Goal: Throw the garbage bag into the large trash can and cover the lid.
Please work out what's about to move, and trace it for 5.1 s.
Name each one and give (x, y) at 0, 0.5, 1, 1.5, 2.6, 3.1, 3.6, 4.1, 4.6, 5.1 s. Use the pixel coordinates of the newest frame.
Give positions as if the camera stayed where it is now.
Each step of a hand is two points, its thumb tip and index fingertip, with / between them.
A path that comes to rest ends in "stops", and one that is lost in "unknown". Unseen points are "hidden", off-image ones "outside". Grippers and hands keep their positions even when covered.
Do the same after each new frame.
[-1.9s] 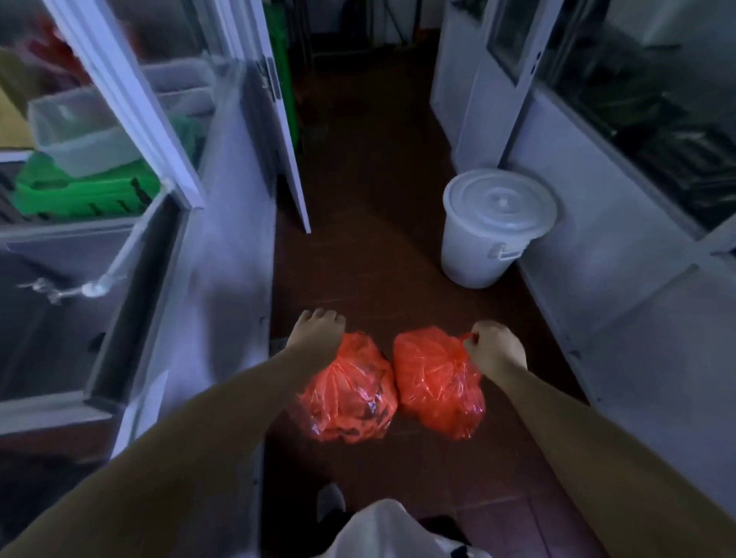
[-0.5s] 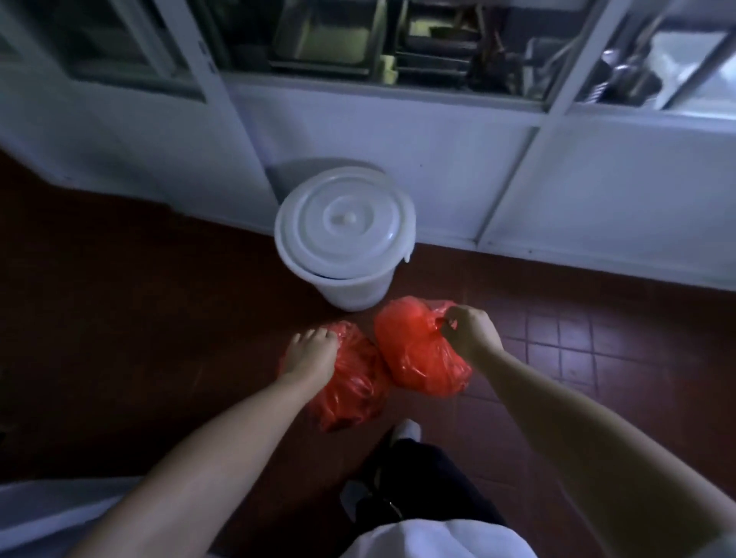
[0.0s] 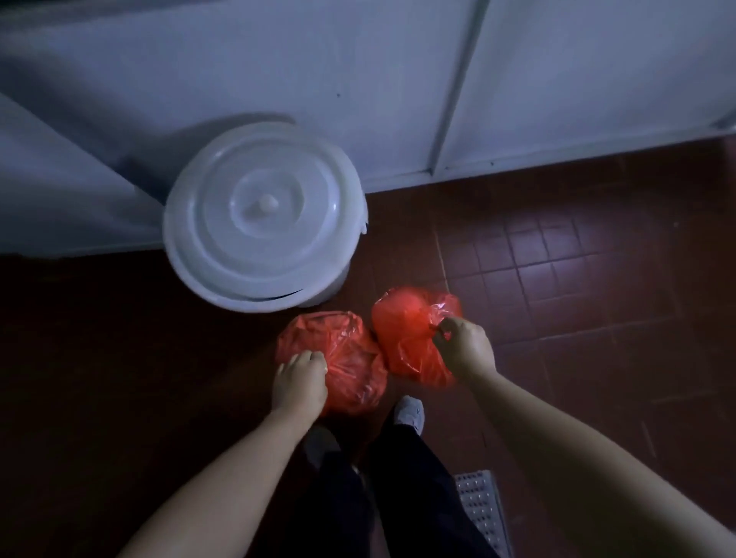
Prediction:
red garbage bag with dark contents: (337, 359) (361, 330) (370, 330) (365, 331) (365, 331) (365, 331) (365, 331) (355, 326) (368, 290) (350, 215)
plain red garbage bag: (414, 334) (428, 320) (442, 323) (455, 323) stops
white round trash can lid: (266, 209) (266, 209) (266, 209) (266, 209) (266, 213) (225, 231) (223, 257) (224, 260) (201, 257) (169, 230)
left hand: (318, 372)/(324, 368) (357, 332)/(361, 332) (367, 330)/(368, 311) (335, 285)/(338, 283) (265, 207)/(275, 199) (222, 229)/(230, 221) (231, 259)/(228, 245) (225, 258)/(224, 245) (202, 248)/(200, 236) (170, 213)/(170, 205)
right hand: (438, 333)/(438, 336) (441, 331)/(442, 331) (436, 335)/(451, 327) (411, 296)/(406, 288) (359, 256)/(360, 259) (368, 276)/(373, 282) (365, 317)/(378, 313) (369, 309)/(364, 313) (403, 264)/(399, 274) (382, 103)/(368, 129)

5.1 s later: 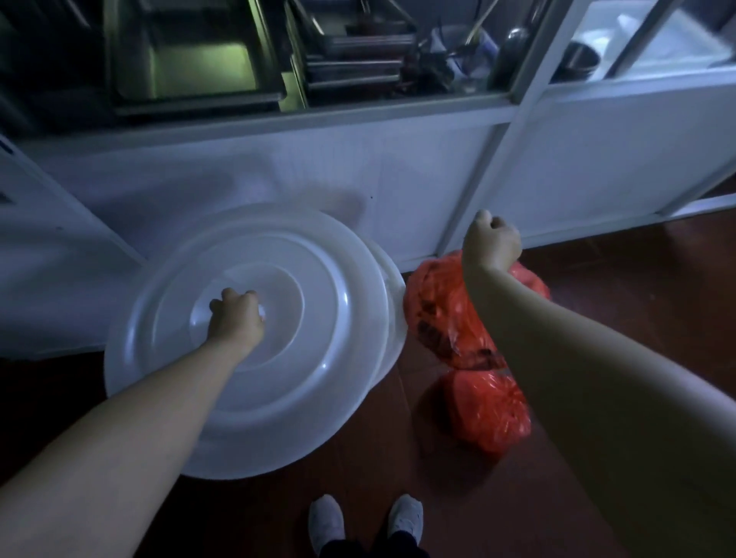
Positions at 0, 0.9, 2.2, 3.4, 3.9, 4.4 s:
red garbage bag with dark contents: (458, 311) (297, 339) hidden hidden hidden hidden
plain red garbage bag: (488, 410) (488, 410) (488, 410) (563, 352) (618, 250) (444, 227)
white round trash can lid: (246, 331) (122, 363) (461, 303) (497, 272) (450, 221) (214, 269)
left hand: (253, 315)/(249, 306) (135, 349)/(125, 343) (448, 307)/(444, 297) (480, 281)/(482, 280) (437, 229)/(436, 221) (234, 256)/(235, 245)
right hand: (488, 216)/(474, 236) (334, 285)/(336, 286) (561, 389)/(559, 391) (594, 344)/(590, 345) (680, 197)/(676, 200) (522, 126)/(510, 133)

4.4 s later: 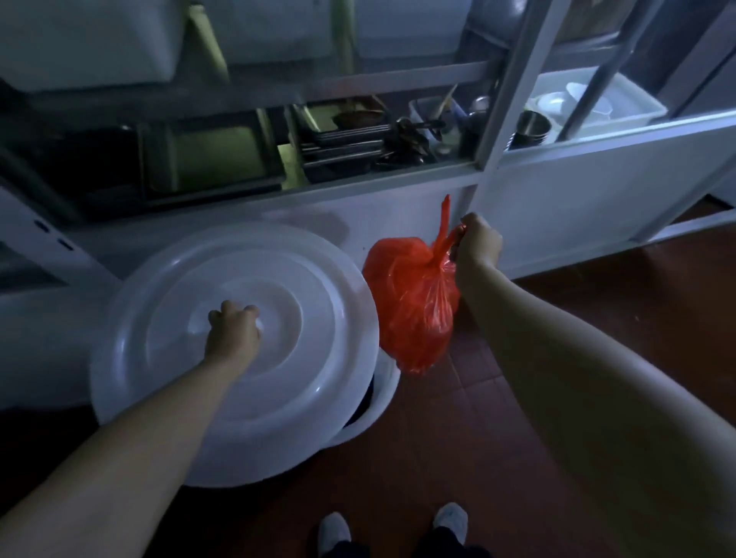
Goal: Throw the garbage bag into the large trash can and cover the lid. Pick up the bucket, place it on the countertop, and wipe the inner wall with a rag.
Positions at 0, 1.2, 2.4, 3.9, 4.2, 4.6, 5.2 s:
plain red garbage bag: (412, 299) (365, 343) hidden hidden hidden hidden hidden
white round trash can lid: (237, 345) (235, 370) (308, 328) (466, 259) hidden hidden hidden
left hand: (250, 327)/(250, 316) (246, 365)/(243, 352) (315, 350)/(312, 343) (655, 284)/(671, 294) outside outside outside
right hand: (463, 224)/(454, 230) (384, 300)/(371, 303) (374, 345)/(367, 346) outside outside outside outside

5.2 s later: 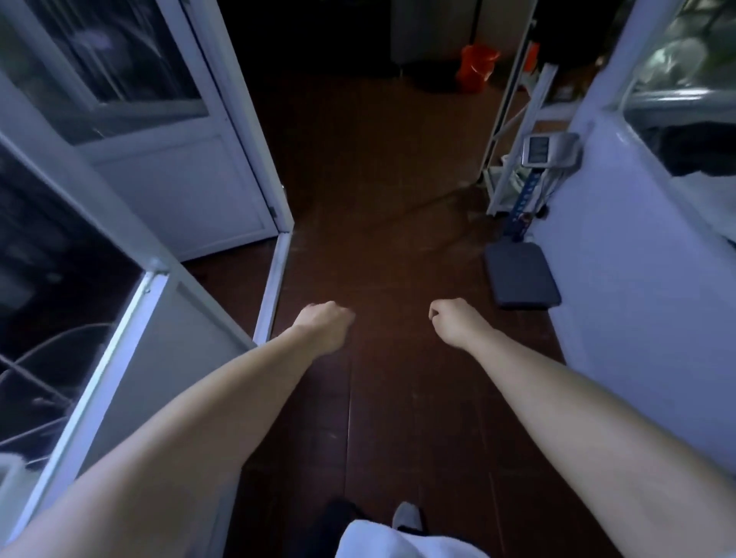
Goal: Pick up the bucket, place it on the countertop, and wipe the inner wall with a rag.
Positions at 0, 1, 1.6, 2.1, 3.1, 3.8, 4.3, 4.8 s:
left hand: (333, 324)/(347, 323) (398, 82)/(392, 92) (416, 27)/(413, 35) outside/(438, 1) outside outside outside (556, 1)/(554, 4)
right hand: (444, 315)/(435, 327) (439, 83)/(442, 91) (451, 25)/(453, 32) outside outside outside outside (579, 3)/(574, 7)

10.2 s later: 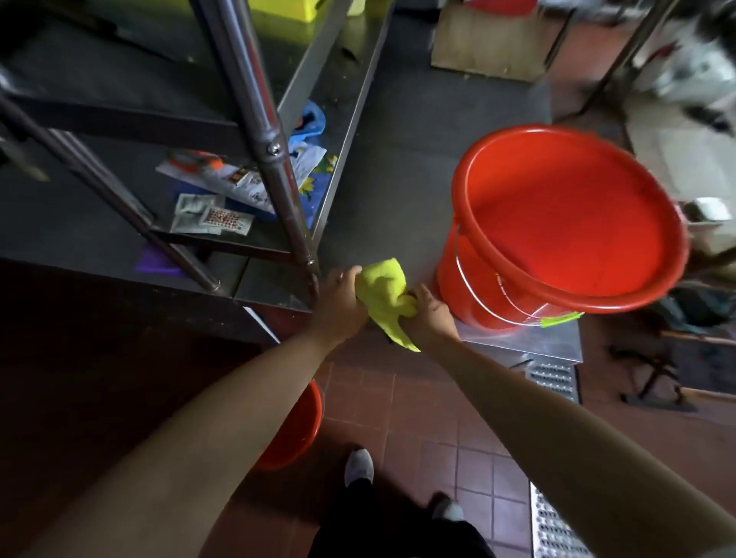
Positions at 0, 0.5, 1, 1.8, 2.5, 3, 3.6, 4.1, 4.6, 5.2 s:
red plastic bucket: (560, 228) (560, 228) (560, 228) (550, 227) (575, 229) (566, 234) (560, 237) (565, 242) (563, 244) (558, 238)
yellow rag with black trim: (388, 301) (517, 381) (634, 318) (621, 317) (655, 314) (667, 303) (658, 321) (665, 326) (674, 323) (670, 307)
left hand: (362, 302)/(359, 275) (488, 350)/(482, 335) (566, 263)/(572, 269) (510, 284)/(516, 274) (548, 296)/(544, 277) (537, 303)/(532, 282) (523, 303)/(524, 289) (539, 313)/(534, 297) (544, 320)/(538, 301) (518, 297)/(515, 279)
right hand: (400, 319)/(406, 301) (509, 366)/(527, 341) (664, 288)/(672, 275) (559, 322)/(563, 277) (598, 325)/(605, 285) (625, 331)/(621, 287) (614, 332)/(616, 291) (625, 339)/(625, 296) (633, 342)/(626, 298) (627, 329)/(628, 285)

